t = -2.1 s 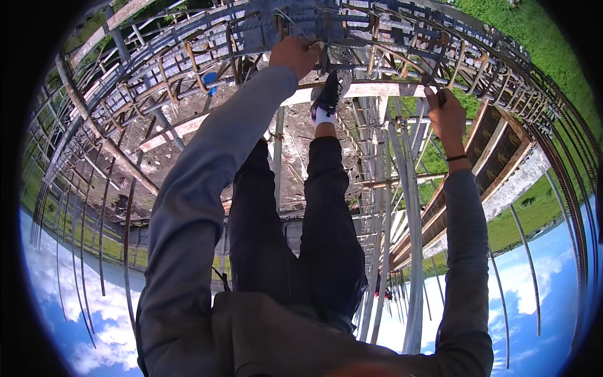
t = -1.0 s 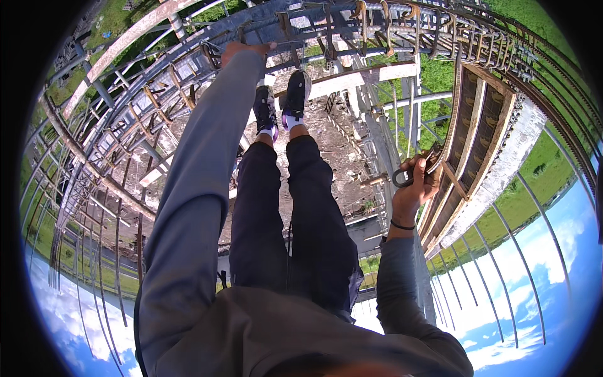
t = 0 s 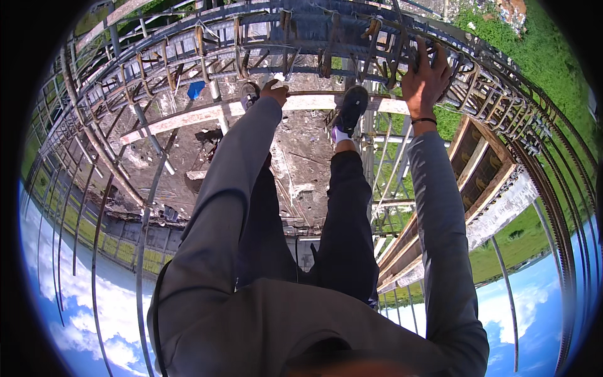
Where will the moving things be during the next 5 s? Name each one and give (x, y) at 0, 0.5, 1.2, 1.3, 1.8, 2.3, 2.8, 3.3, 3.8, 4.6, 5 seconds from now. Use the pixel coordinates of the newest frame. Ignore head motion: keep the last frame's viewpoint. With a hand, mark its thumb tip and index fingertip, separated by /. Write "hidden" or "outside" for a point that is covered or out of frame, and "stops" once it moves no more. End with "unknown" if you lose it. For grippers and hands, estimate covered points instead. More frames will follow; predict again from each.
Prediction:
long metal hook tool with loop handle: (411, 47) (413, 42) (405, 43) (404, 40) (395, 79) (335, 121) (337, 122) (315, 168) (314, 134) (327, 132) (328, 132)
short piece of tie wire: hidden hidden hidden hidden (274, 168) (324, 156) (322, 164) (286, 174) (240, 52) (274, 44) (270, 43)
left hand: (288, 86)/(282, 81) (286, 77)/(280, 78) (219, 100)/(217, 94) (195, 103)/(196, 93) (317, 155)/(313, 135) (317, 167)/(326, 144) (316, 162)/(314, 159) (271, 162)/(265, 164) (234, 62)/(242, 64) (253, 29)/(266, 35) (256, 27)/(257, 31)
right hand: (416, 61)/(419, 40) (417, 64)/(418, 41) (412, 65)/(413, 40) (412, 66)/(412, 40) (386, 98)/(384, 90) (330, 144)/(329, 144) (334, 147)/(334, 147) (310, 201)/(298, 195) (311, 153)/(315, 152) (331, 145)/(322, 136) (332, 147)/(322, 138)

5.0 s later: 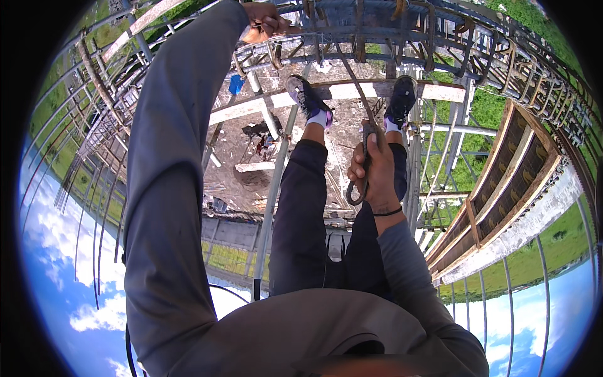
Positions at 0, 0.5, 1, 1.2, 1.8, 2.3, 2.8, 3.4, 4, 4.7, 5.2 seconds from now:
long metal hook tool with loop handle: (369, 119) (364, 127) (354, 121) (364, 112) (340, 102) (328, 115) (395, 108) (420, 63) (442, 45) (465, 111) (453, 134)
short piece of tie wire: (301, 33) (301, 26) (319, 36) (322, 37) (322, 35) (321, 32) (321, 32) (321, 32) hidden hidden hidden
left hand: (284, 19)/(286, 23) (290, 14)/(296, 20) (316, 38)/(323, 49) (330, 43)/(339, 50) (319, 40)/(343, 39) (336, 36)/(344, 39) (324, 43)/(330, 47) (335, 44)/(327, 48) (350, 37)/(326, 42) (322, 68)/(309, 64) (317, 59)/(295, 62)
right hand: (374, 134)/(365, 125) (376, 137)/(361, 135) (367, 130)/(349, 130) (378, 124)/(359, 126) (363, 143)/(359, 112) (357, 138)/(327, 135) (416, 120)/(405, 119) (431, 79)/(424, 80) (450, 59)/(448, 53) (433, 106)/(429, 114) (431, 135)/(425, 145)

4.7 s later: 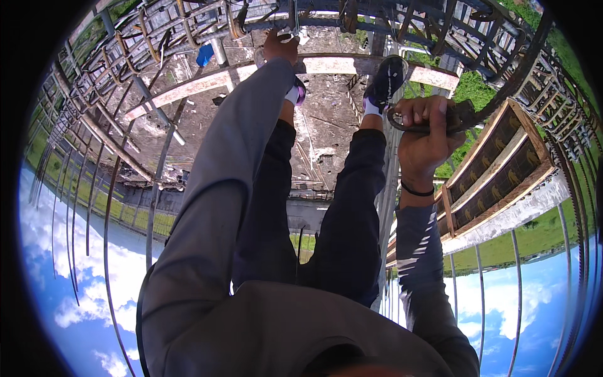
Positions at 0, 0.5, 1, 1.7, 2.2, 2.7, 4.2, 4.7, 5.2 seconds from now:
long metal hook tool with loop handle: (479, 115) (454, 135) (443, 132) (439, 134) (428, 149) (394, 100) (452, 75) (474, 97) (468, 85)
short piece of tie wire: hidden hidden hidden hidden hidden (286, 67) (354, 96) (340, 53) (330, 51)
left hand: (298, 38)/(283, 32) (292, 27)/(267, 30) (288, 31)/(273, 33) (271, 38)/(267, 34) (203, 71)/(211, 67) (265, 56)/(275, 35) (337, 80)/(350, 90) (336, 21)/(344, 17) (334, 19)/(341, 16)
right hand: (438, 101)/(432, 110) (427, 132)/(417, 142) (416, 133)/(407, 141) (414, 138)/(404, 146) (403, 148)/(397, 154) (372, 117)/(366, 114) (424, 94)/(425, 76) (473, 122)/(461, 110) (473, 106)/(461, 106)

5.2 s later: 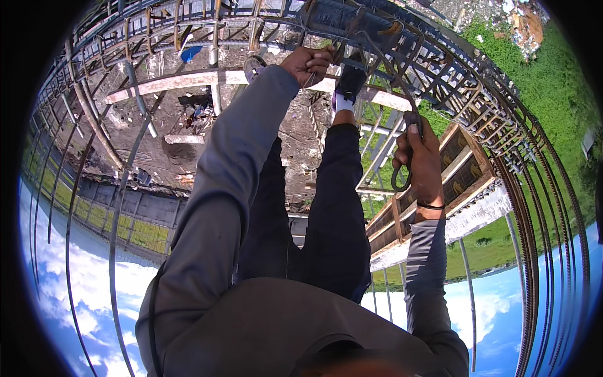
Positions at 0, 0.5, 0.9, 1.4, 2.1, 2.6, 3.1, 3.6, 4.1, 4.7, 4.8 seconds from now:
long metal hook tool with loop handle: (413, 109) (423, 113) (427, 112) (432, 105) (409, 134) (438, 80) (391, 107) (393, 123) (352, 159) (356, 158) (358, 157)
short piece of tie wire: (316, 74) (370, 51) (365, 41) (360, 39) hidden hidden hidden hidden hidden hidden hidden
left hand: (324, 48)/(331, 48) (356, 44)/(375, 55) (364, 35)/(381, 41) (370, 31)/(388, 40) (390, 37)/(399, 41) (334, 16)/(332, 12) (358, 45)/(344, 26) (359, 41)/(343, 22) (286, 74)/(290, 74) (280, 51)/(283, 53) (282, 53)/(284, 54)
right hand: (414, 123)/(406, 123) (423, 123)/(414, 131) (436, 113)/(425, 124) (443, 115)/(452, 114) (408, 128)/(408, 146) (443, 89)/(453, 91) (394, 111)/(398, 110) (400, 126)/(415, 132) (345, 169)/(358, 174) (345, 167)/(352, 174) (345, 165)/(353, 172)

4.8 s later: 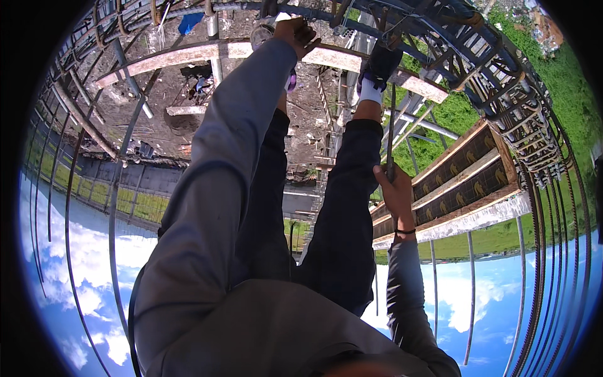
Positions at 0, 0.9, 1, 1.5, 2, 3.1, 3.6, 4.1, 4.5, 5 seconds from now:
long metal hook tool with loop handle: (390, 158) (390, 161) (391, 161) (391, 159) (391, 159) (437, 152) (434, 147) (432, 158) (456, 182) (457, 160)
short piece of tie wire: hidden hidden hidden hidden hidden (408, 155) (405, 149) (400, 162) (417, 157) (396, 28)
left hand: (300, 22)/(303, 24) (310, 26)/(297, 26) (313, 34)/(294, 29) (294, 40)/(280, 28) (281, 15)/(286, 20) (415, 144)/(395, 146) (376, 145)/(368, 141) (379, 180)/(375, 154) (387, 131)/(381, 121) (396, 28)/(395, 33)
right hand: (375, 167)/(382, 174) (377, 169)/(381, 177) (378, 169)/(381, 177) (377, 166)/(380, 175) (378, 165)/(380, 175) (426, 167)/(435, 156) (426, 163)/(423, 157) (428, 168)/(430, 167) (441, 199)/(429, 204) (452, 175)/(444, 159)

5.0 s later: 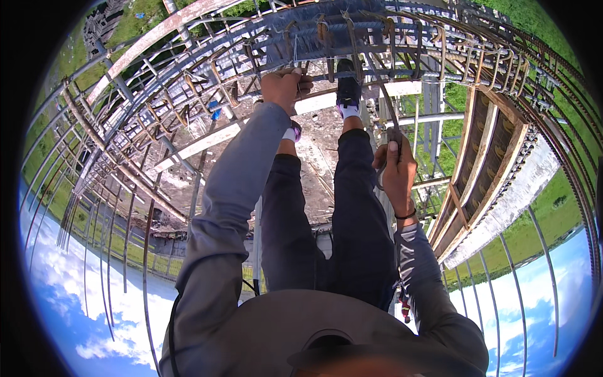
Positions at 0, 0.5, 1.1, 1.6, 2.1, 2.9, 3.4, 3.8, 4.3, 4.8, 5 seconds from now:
long metal hook tool with loop handle: (395, 127) (382, 145) (372, 133) (364, 131) (365, 131) (386, 116) (334, 126) (397, 126) (394, 114) (442, 83) (455, 62)
short piece of tie wire: (300, 72) (333, 75) (306, 57) (309, 51) (330, 49) (328, 56) stops
left hand: (300, 71)/(306, 73) (311, 72)/(323, 74) (286, 49)/(292, 50) (289, 41)/(296, 47) (320, 36)/(324, 42) (338, 72)/(352, 72) (333, 63)/(336, 63) (351, 64)/(362, 67) (349, 73)/(332, 73) (355, 61)/(340, 64) (330, 88)/(328, 87)
right hand: (394, 141)/(387, 133) (384, 157)/(376, 153) (377, 144)/(368, 144) (375, 145)/(361, 151) (376, 140)/(364, 150) (393, 136)/(398, 124) (357, 137)/(328, 122) (408, 144)/(400, 143) (394, 153)/(389, 141) (450, 89)/(437, 70) (437, 78)/(444, 93)

